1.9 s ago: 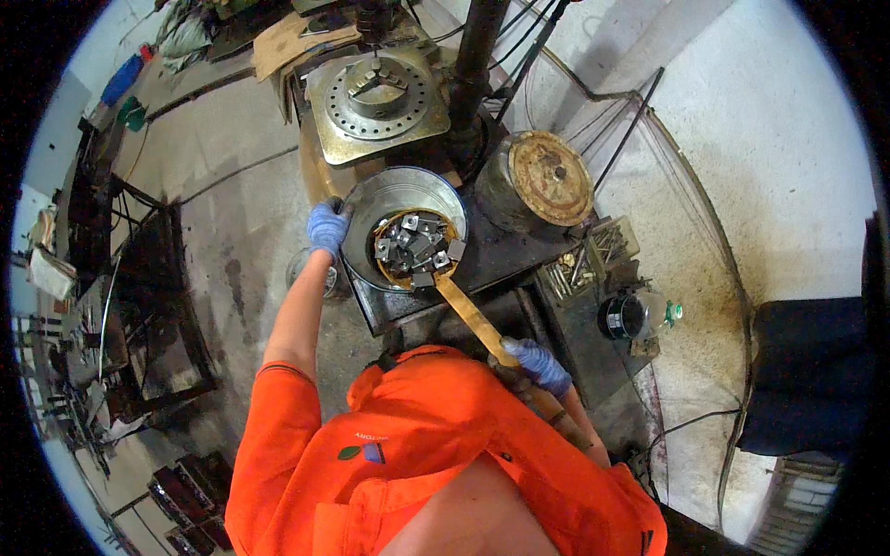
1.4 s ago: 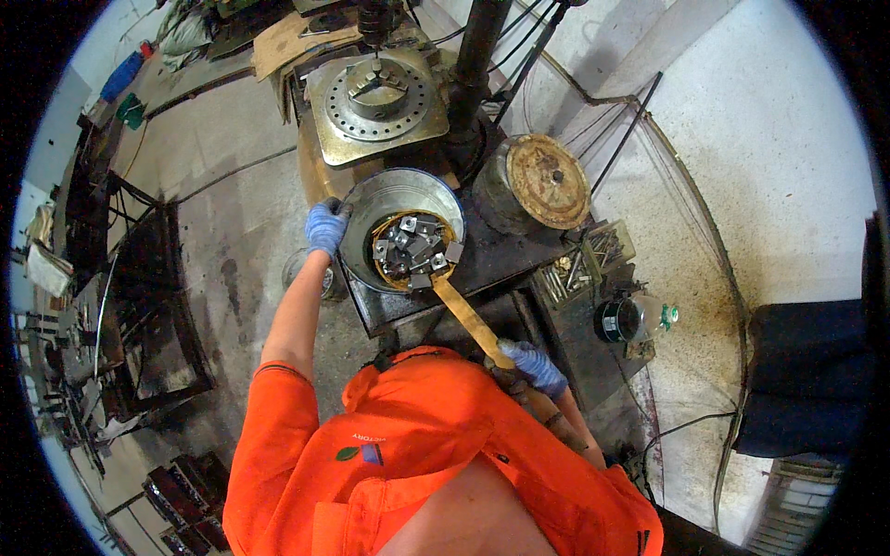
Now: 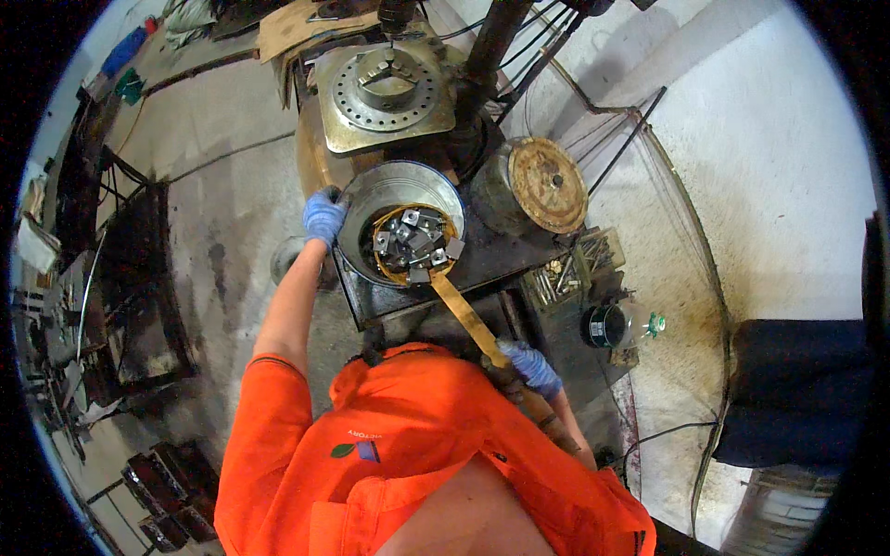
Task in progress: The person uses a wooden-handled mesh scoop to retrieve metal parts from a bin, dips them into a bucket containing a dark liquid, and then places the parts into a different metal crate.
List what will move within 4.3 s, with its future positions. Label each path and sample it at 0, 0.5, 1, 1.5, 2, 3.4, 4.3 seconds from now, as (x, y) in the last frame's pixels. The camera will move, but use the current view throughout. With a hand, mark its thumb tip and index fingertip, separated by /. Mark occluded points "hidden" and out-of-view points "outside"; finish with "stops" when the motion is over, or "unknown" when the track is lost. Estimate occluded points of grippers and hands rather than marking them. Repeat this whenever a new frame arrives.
galvanized metal bucket: (399, 222) (401, 223) (404, 223) (377, 247) stops
right hand: (499, 345)/(485, 359) (501, 344)/(488, 349) (503, 319)/(488, 348) (543, 303)/(520, 333) (543, 318)/(515, 355) (534, 360)/(504, 397) (535, 361)/(505, 396)

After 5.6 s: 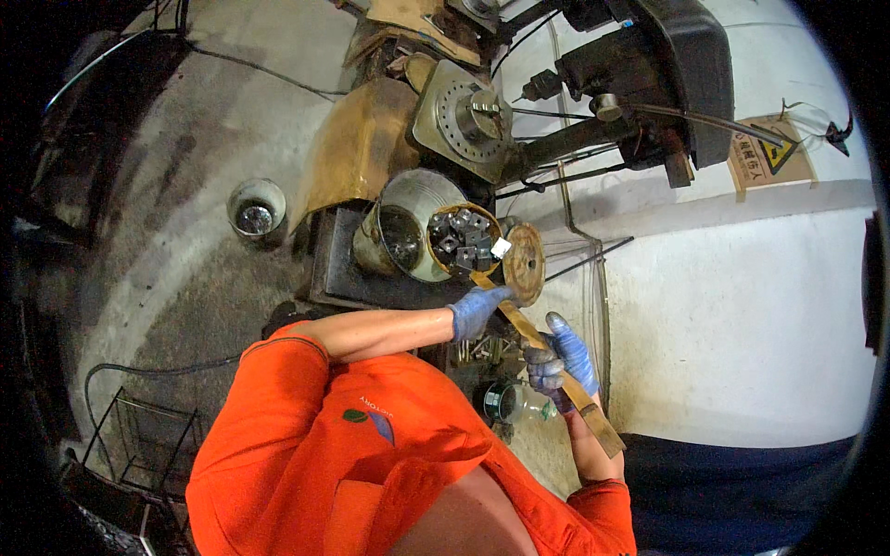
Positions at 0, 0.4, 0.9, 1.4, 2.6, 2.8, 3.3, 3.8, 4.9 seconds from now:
wooden-handled mesh scoop: (484, 282) (483, 274) (435, 207) (140, 257) hidden hidden hidden hidden hidden
pile of small square metal parts: (464, 239) (466, 233) (409, 139) (98, 253) hidden hidden hidden hidden hidden
left hand: (509, 299)/(516, 301) (519, 289)/(521, 287) (479, 241)/(491, 227) (182, 225)/(190, 225) (131, 432)/(136, 426) (125, 425)/(131, 424) (128, 417)/(130, 411) (116, 412)/(125, 411) (161, 269)/(160, 267)
right hand: (557, 316)/(531, 335) (562, 315)/(534, 331) (560, 306)/(507, 320) (161, 227)/(161, 269) unknown

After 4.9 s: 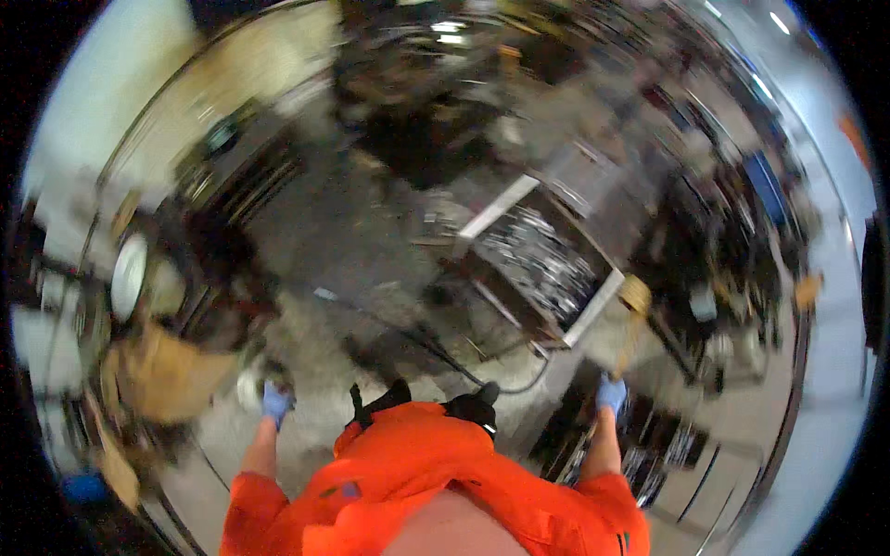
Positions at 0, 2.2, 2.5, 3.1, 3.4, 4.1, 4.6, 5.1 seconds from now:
wooden-handled mesh scoop: (634, 316) (156, 252) (149, 246) (147, 245) (149, 244) (143, 261) (144, 259) (150, 252)
galvanized metal bucket: (145, 281) (139, 244) (139, 242) (140, 250) (141, 256) (140, 264) (137, 257) (135, 250)
left hand: (288, 386)/(288, 388) (132, 271)/(129, 275) (131, 266)/(128, 269) (131, 281)/(128, 283) (132, 290)/(129, 292) (132, 298)/(132, 302) (128, 289)/(125, 291) (125, 276)/(122, 278)
right hand: (603, 372)/(609, 374) (172, 240)/(178, 234) (155, 248)/(165, 246) (147, 237)/(161, 235) (151, 226)/(161, 230) (156, 241)/(162, 236) (157, 242)/(161, 229) (159, 235)/(166, 227)

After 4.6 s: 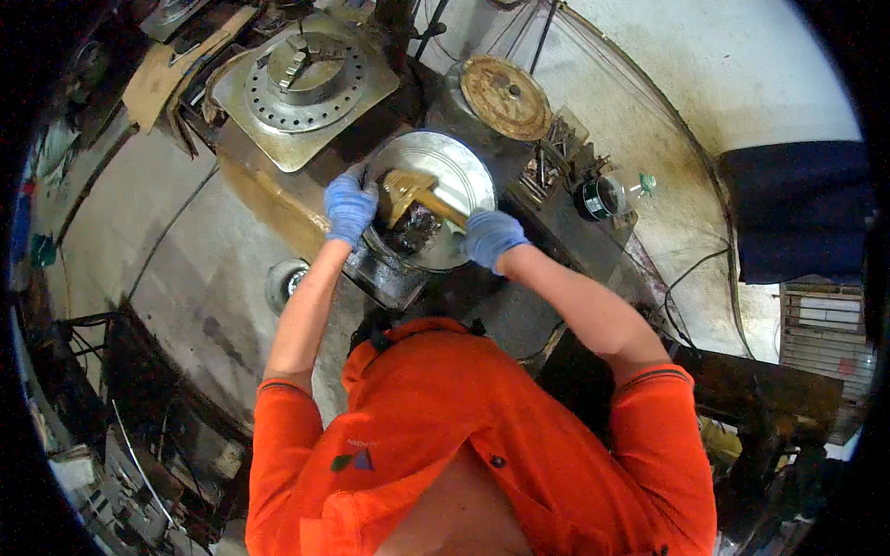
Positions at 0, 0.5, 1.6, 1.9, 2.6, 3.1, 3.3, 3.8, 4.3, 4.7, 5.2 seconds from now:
wooden-handled mesh scoop: (427, 200) (439, 222) (429, 213) (433, 223) (438, 221) (440, 235) (449, 239) (445, 241) (461, 229) (474, 226) (471, 219)
galvanized metal bucket: (428, 202) (441, 205) (445, 205) (450, 209) (450, 205) (443, 206) (449, 210) (442, 213) (406, 204) (400, 203) (396, 207)
left hand: (372, 178)/(368, 163) (393, 173)/(390, 156) (391, 176)/(391, 157) (400, 174)/(398, 156) (402, 179)/(397, 166) (389, 186)/(385, 166) (399, 180)/(395, 168) (387, 183)/(386, 165) (341, 181)/(335, 171) (340, 184)/(331, 178) (314, 203)/(313, 195)
right hand: (457, 241)/(477, 236) (467, 254)/(480, 253) (464, 251)/(470, 246) (464, 266)/(470, 264) (482, 269)/(476, 254) (438, 258)/(452, 274) (448, 246)/(455, 272) (452, 247)/(458, 274) (488, 254)/(491, 279) (511, 262)/(509, 288) (509, 255)/(509, 286)

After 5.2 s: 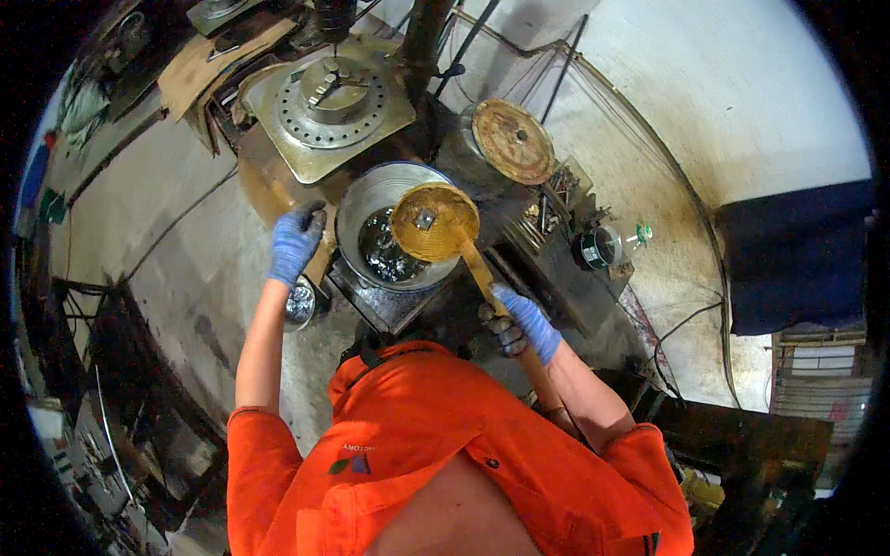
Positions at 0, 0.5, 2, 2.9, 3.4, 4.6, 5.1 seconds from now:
wooden-handled mesh scoop: (464, 247) (476, 229) (478, 239) (485, 219) (474, 227) (466, 224) (219, 371)
single small square metal part: (424, 218) (422, 192) (394, 220) (402, 207) (402, 223) (394, 214) (178, 370)
left hand: (322, 215)/(323, 208) (304, 238)/(303, 232) (320, 428)/(320, 426) (334, 437)/(338, 436) (347, 442)/(349, 440) (355, 481)/(357, 480) (347, 509)/(347, 507)
right hand: (496, 284)/(493, 313) (530, 269)/(522, 303) (571, 240)/(562, 299) (578, 206)/(565, 265) (536, 222)/(540, 264) (522, 201)/(512, 230) (245, 354)/(271, 390)

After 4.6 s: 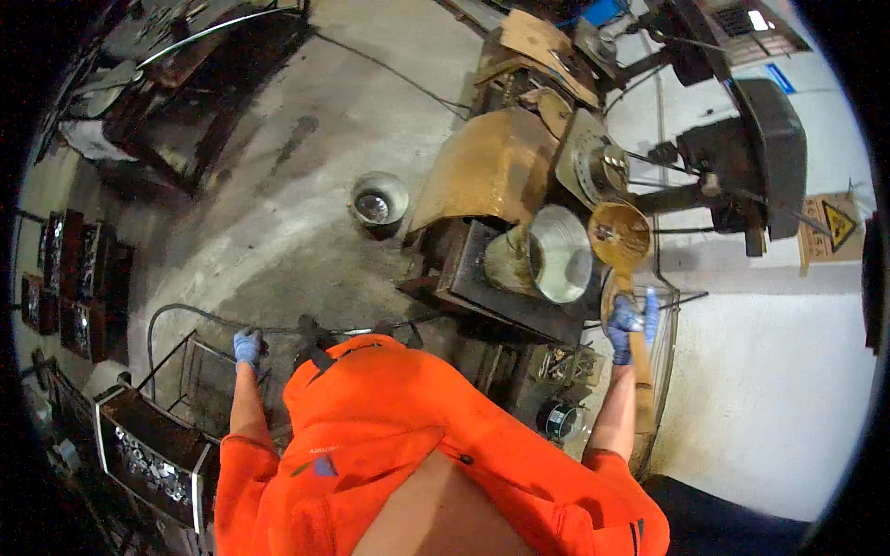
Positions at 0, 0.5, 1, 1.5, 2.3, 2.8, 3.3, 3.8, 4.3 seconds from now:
wooden-handled mesh scoop: (623, 274) (524, 141) (202, 192) (48, 252) hidden (59, 427) outside outside (240, 551)
single small square metal part: (605, 234) (492, 102) (179, 206) hidden hidden hidden hidden hidden hidden
left hand: (259, 330)/(261, 332) (219, 334)/(219, 334) (252, 392)/(253, 389) (238, 398)/(242, 402) (234, 353)/(237, 349) (288, 337)/(291, 332) (373, 344)/(370, 341) (452, 379)/(457, 374) (512, 533)/(511, 536)
right hand: (653, 291)/(639, 297) (574, 165)/(558, 185) (209, 173)/(225, 186) (45, 252)/(54, 247) (32, 312)/(38, 296) (54, 401)/(65, 401) (154, 544)/(162, 533) (257, 538)/(253, 524) (267, 522)/(259, 503)

